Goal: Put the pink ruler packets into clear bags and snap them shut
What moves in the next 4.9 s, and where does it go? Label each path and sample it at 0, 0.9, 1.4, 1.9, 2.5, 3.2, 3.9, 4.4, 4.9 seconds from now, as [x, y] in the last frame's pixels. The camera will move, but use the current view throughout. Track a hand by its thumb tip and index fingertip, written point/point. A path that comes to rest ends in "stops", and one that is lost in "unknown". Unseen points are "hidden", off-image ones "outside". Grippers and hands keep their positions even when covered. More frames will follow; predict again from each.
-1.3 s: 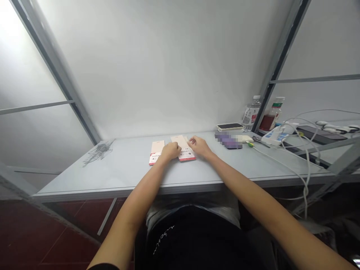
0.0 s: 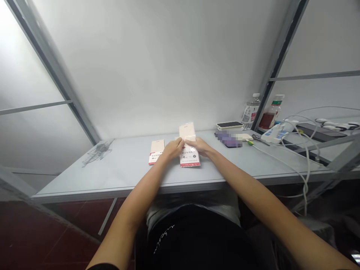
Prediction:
left hand: [183, 141]/[184, 147] [184, 143]/[185, 144] [183, 141]/[182, 147] [182, 140]/[181, 145] [181, 137]/[180, 138] [185, 138]/[185, 143] [185, 139]/[185, 145] [186, 139]/[184, 146] [186, 143]/[183, 136]
right hand: [185, 141]/[183, 143] [184, 143]/[184, 144] [185, 144]/[184, 144] [188, 144]/[185, 143] [187, 143]/[185, 143] [185, 140]/[185, 141] [186, 139]/[185, 141] [186, 139]/[186, 142] [189, 135]/[187, 136]

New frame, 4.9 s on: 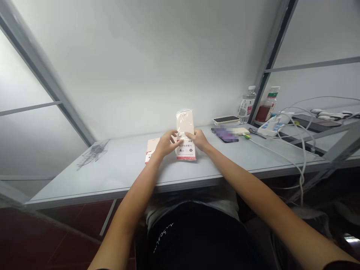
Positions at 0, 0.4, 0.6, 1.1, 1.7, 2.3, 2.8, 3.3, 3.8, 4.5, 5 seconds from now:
clear snap bag: [186, 135] [186, 136] [187, 137] [187, 138] [187, 140] [186, 139] [187, 138] [188, 137] [185, 132] stops
left hand: [182, 141]/[179, 133] [182, 139]/[183, 143] [182, 141]/[181, 146] [183, 143]/[181, 147] [183, 145]/[183, 147] [182, 143]/[182, 144] [182, 141]/[184, 144] [182, 139]/[181, 139] [173, 137]/[175, 132] [176, 133]/[172, 129] [178, 134]/[179, 135]
right hand: [185, 132]/[183, 134] [183, 138]/[183, 136] [183, 138]/[184, 137] [183, 142]/[184, 140] [184, 139]/[183, 139] [183, 138]/[183, 137] [184, 140]/[186, 139] [185, 139]/[185, 137] [184, 135]/[182, 135] [179, 132]/[181, 135] [181, 133]/[183, 138]

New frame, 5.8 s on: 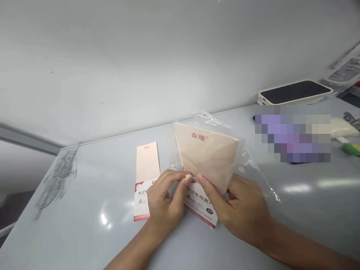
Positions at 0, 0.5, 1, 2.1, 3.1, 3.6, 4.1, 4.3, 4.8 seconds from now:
pink ruler packet: [204, 173] [206, 178] [204, 182] [207, 176] [208, 176] [209, 176] [208, 182] [208, 182] [206, 180]
clear snap bag: [205, 169] [206, 174] [204, 178] [208, 173] [209, 173] [210, 173] [209, 178] [209, 178] [206, 177]
left hand: [187, 183]/[193, 178] [185, 178]/[192, 183] [188, 178]/[192, 184] [192, 182]/[196, 182] [191, 181]/[193, 183] [187, 180]/[193, 190] [182, 185]/[186, 191] [184, 183]/[186, 191] [186, 182]/[191, 190]
right hand: [205, 181]/[208, 196] [207, 184]/[212, 200] [204, 185]/[218, 207] [209, 182]/[224, 205] [207, 183]/[222, 206] [207, 182]/[215, 201] [204, 187]/[214, 206] [203, 186]/[217, 207] [202, 181]/[205, 192]

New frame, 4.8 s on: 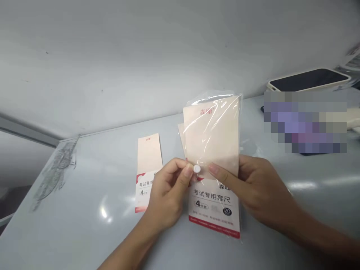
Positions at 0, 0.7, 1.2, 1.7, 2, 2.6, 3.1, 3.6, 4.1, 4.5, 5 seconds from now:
pink ruler packet: [213, 167] [212, 169] [212, 168] [212, 169] [211, 169] [211, 171] [208, 178] [209, 172] [211, 170] [211, 169] [212, 167]
clear snap bag: [213, 164] [212, 166] [213, 165] [212, 166] [211, 166] [211, 168] [208, 175] [210, 169] [212, 167] [212, 166] [213, 164]
left hand: [192, 168]/[196, 178] [193, 170]/[194, 178] [191, 168]/[198, 172] [193, 169]/[197, 176] [192, 171]/[198, 177] [192, 173]/[195, 182] [189, 171]/[188, 185] [183, 166]/[195, 177] [199, 177]/[200, 182] [197, 173]/[204, 179] [197, 173]/[206, 177]
right hand: [209, 168]/[211, 180] [210, 169]/[215, 182] [210, 169]/[211, 180] [210, 171]/[218, 186] [210, 171]/[218, 186] [209, 175]/[218, 192] [206, 176]/[219, 194] [208, 171]/[221, 189] [208, 168]/[212, 181] stops

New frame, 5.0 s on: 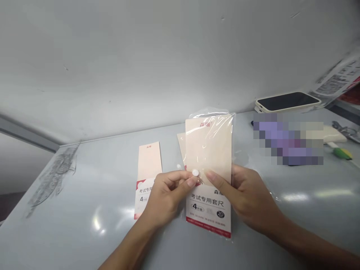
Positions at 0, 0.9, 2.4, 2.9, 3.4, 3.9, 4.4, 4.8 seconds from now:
pink ruler packet: [209, 175] [205, 171] [145, 179] stops
clear snap bag: [209, 173] [204, 170] [256, 180] stops
pink ruler packet: [182, 148] [182, 148] [182, 148] [191, 160] [192, 170] [204, 187] [214, 191] [212, 200]
clear snap bag: [180, 164] [180, 164] [180, 164] [192, 160] [193, 166] [205, 180] [212, 186] [211, 195]
left hand: [195, 180]/[203, 183] [191, 173]/[191, 179] [187, 157]/[181, 160] [179, 151]/[176, 158] [183, 168]/[180, 175] [193, 184]/[191, 184] [193, 188]/[191, 194] [190, 198]/[190, 206]
right hand: [207, 175]/[209, 186] [206, 172]/[200, 160] [234, 152]/[235, 142] [203, 147]/[203, 135] [192, 168]/[189, 174] [201, 180]/[203, 190] [209, 186]/[222, 201] [209, 198]/[222, 215]

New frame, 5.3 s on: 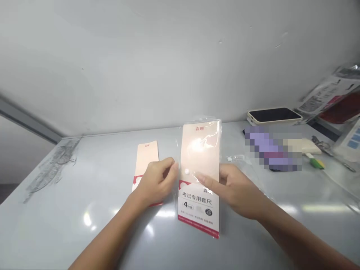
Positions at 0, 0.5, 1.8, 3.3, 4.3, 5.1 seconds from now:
pink ruler packet: [200, 178] [198, 163] [152, 168] [172, 169] [158, 152] [190, 178]
clear snap bag: [199, 176] [198, 160] [236, 175] [220, 163] [207, 180] [208, 160]
left hand: [176, 167]/[172, 180] [178, 162]/[188, 170] [142, 146]/[135, 158] [173, 163]/[176, 162] [161, 157]/[158, 159] [195, 186]/[195, 190]
right hand: [200, 178]/[196, 187] [201, 167]/[192, 162] [242, 144]/[246, 147] [220, 147]/[228, 156] [202, 177]/[213, 181] [211, 152]/[196, 144]

